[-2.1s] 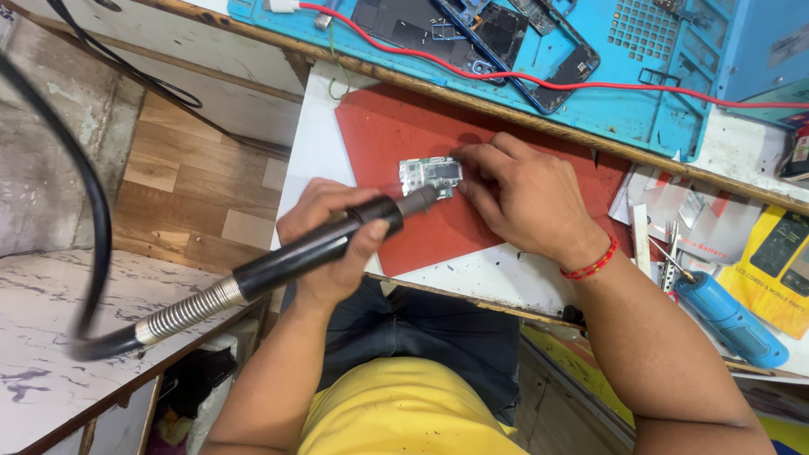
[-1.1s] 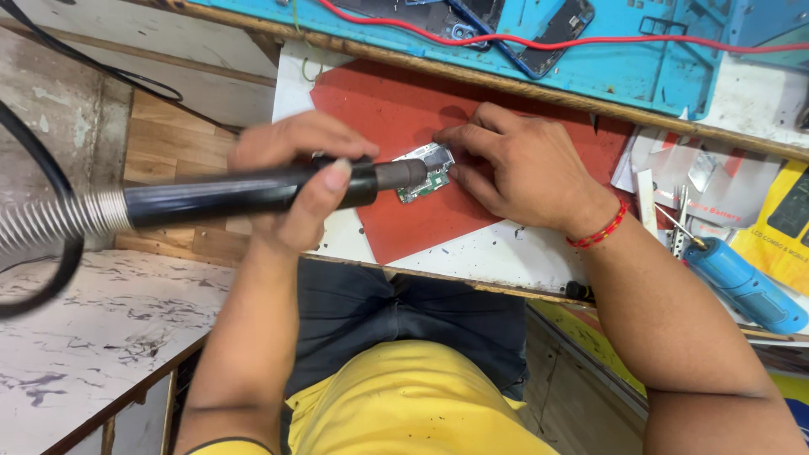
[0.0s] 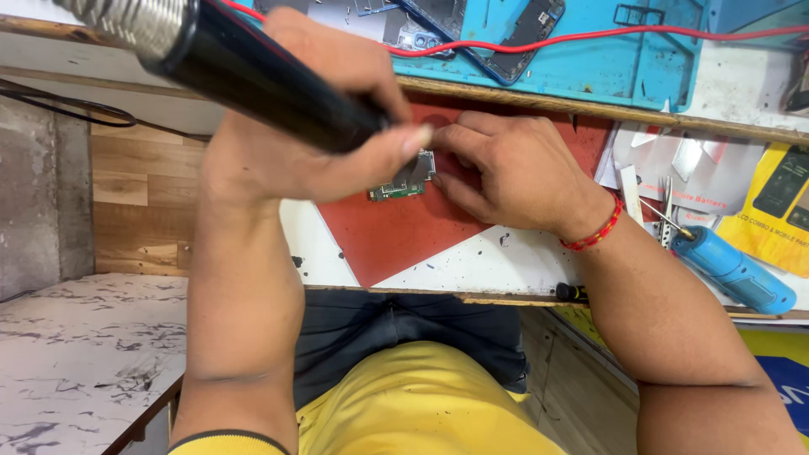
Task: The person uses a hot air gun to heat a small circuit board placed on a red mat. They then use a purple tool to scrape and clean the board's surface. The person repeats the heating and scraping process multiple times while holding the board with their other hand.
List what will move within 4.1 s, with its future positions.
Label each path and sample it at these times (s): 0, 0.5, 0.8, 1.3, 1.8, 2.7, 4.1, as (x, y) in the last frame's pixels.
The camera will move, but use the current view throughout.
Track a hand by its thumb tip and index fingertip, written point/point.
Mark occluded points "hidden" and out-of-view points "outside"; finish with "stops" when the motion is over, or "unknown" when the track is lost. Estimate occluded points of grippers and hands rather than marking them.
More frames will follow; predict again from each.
black hot air gun: (259, 76) (266, 92) (202, 87) (272, 82) (282, 88) (258, 92) (276, 92)
left hand: (413, 136)/(377, 122) (415, 142)/(380, 122) (405, 149)/(371, 126) (415, 143)/(381, 128) (421, 152)/(384, 133) (408, 139)/(377, 125) (413, 138)/(380, 125)

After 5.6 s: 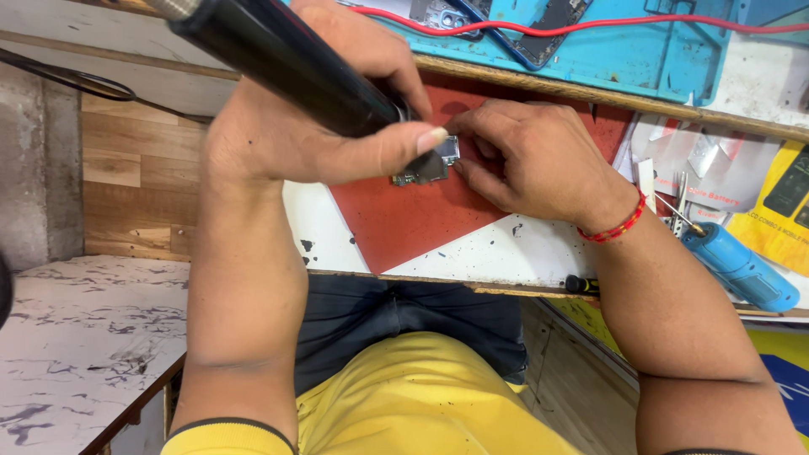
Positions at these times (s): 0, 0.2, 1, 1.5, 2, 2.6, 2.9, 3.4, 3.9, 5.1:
black hot air gun: (284, 63) (295, 62) (212, 257) (257, 263) (264, 261) (272, 257) (265, 260) (266, 261) (248, 250) (259, 247)
small green circuit board: (426, 162) (423, 162) (415, 171) (418, 171) (417, 174) (416, 166) (414, 166) (416, 158) (414, 167) (405, 182)
left hand: (435, 132)/(409, 107) (441, 128)/(416, 105) (299, 226)/(302, 180) (341, 238)/(329, 192) (348, 237)/(330, 187) (359, 234)/(335, 186) (352, 237)/(332, 191) (352, 236)/(330, 191) (337, 223)/(319, 185) (342, 214)/(324, 182)
right hand: (465, 166)/(455, 129) (465, 166)/(457, 132) (462, 175)/(448, 146) (460, 175)/(445, 142) (460, 174)/(444, 143) (458, 169)/(441, 135) (455, 167)/(441, 135) (457, 157)/(446, 125) (451, 168)/(439, 135) (446, 177)/(428, 147)

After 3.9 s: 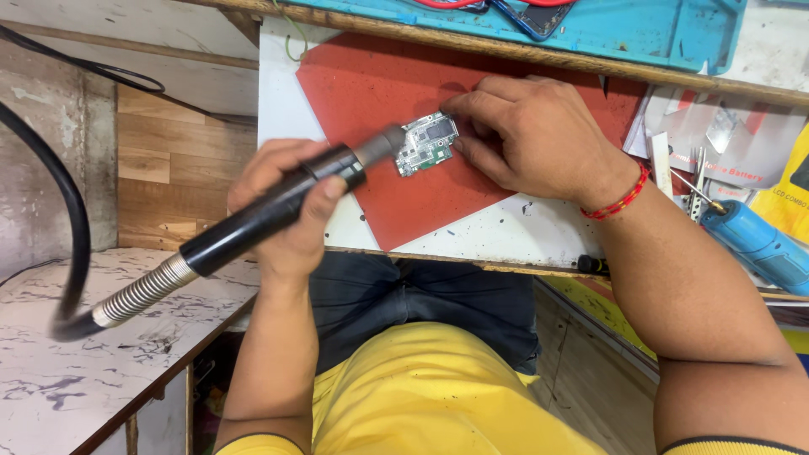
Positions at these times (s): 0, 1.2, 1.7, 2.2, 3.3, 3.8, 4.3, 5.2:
black hot air gun: (263, 216) (274, 214) (271, 210) (253, 207) (248, 212) (276, 235) (292, 234) (293, 222)
small green circuit board: (425, 143) (416, 157) (416, 153) (414, 157) (417, 151) (407, 153) (415, 153) (419, 144)
left hand: (347, 191)/(332, 157) (352, 182)/(336, 154) (351, 177)/(335, 146) (344, 179)/(338, 159) (326, 173)/(321, 154) (346, 203)/(339, 172) (359, 201)/(347, 165) (360, 193)/(346, 165)
right hand: (462, 143)/(449, 110) (457, 152)/(438, 122) (454, 148)/(437, 116) (456, 157)/(438, 123) (458, 148)/(441, 109) (452, 157)/(434, 120) (457, 160)/(448, 127) (460, 151)/(450, 116)

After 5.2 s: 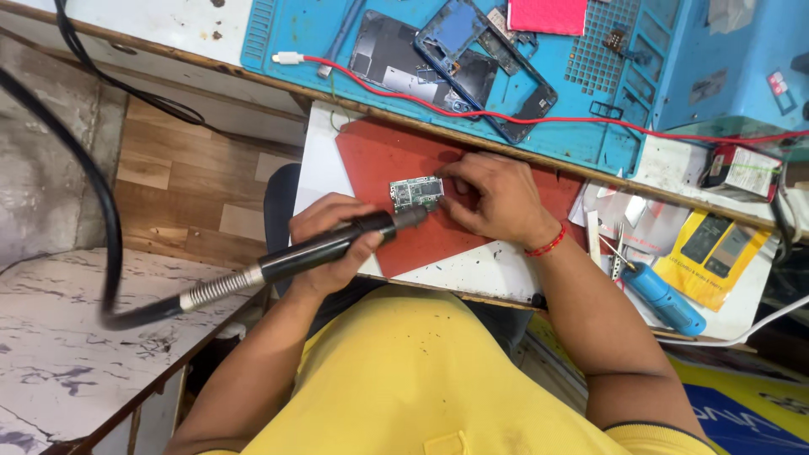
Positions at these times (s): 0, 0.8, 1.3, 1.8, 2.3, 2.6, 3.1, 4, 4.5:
black hot air gun: (319, 249) (299, 241) (306, 240) (318, 250) (328, 251) (308, 243) (345, 236) hidden hidden
left hand: (373, 231)/(361, 207) (359, 221)/(347, 199) (367, 220)/(354, 197) (380, 229)/(364, 199) (386, 237)/(372, 203) (372, 225)/(357, 198) (313, 248)/(317, 212) unknown
right hand: (446, 201)/(441, 176) (445, 201)/(439, 176) (446, 202)/(440, 176) (445, 202)/(437, 176) (445, 201)/(437, 175) (445, 206)/(438, 177) (411, 240)/(404, 191) (594, 300)/(628, 290) (577, 272)/(602, 255)

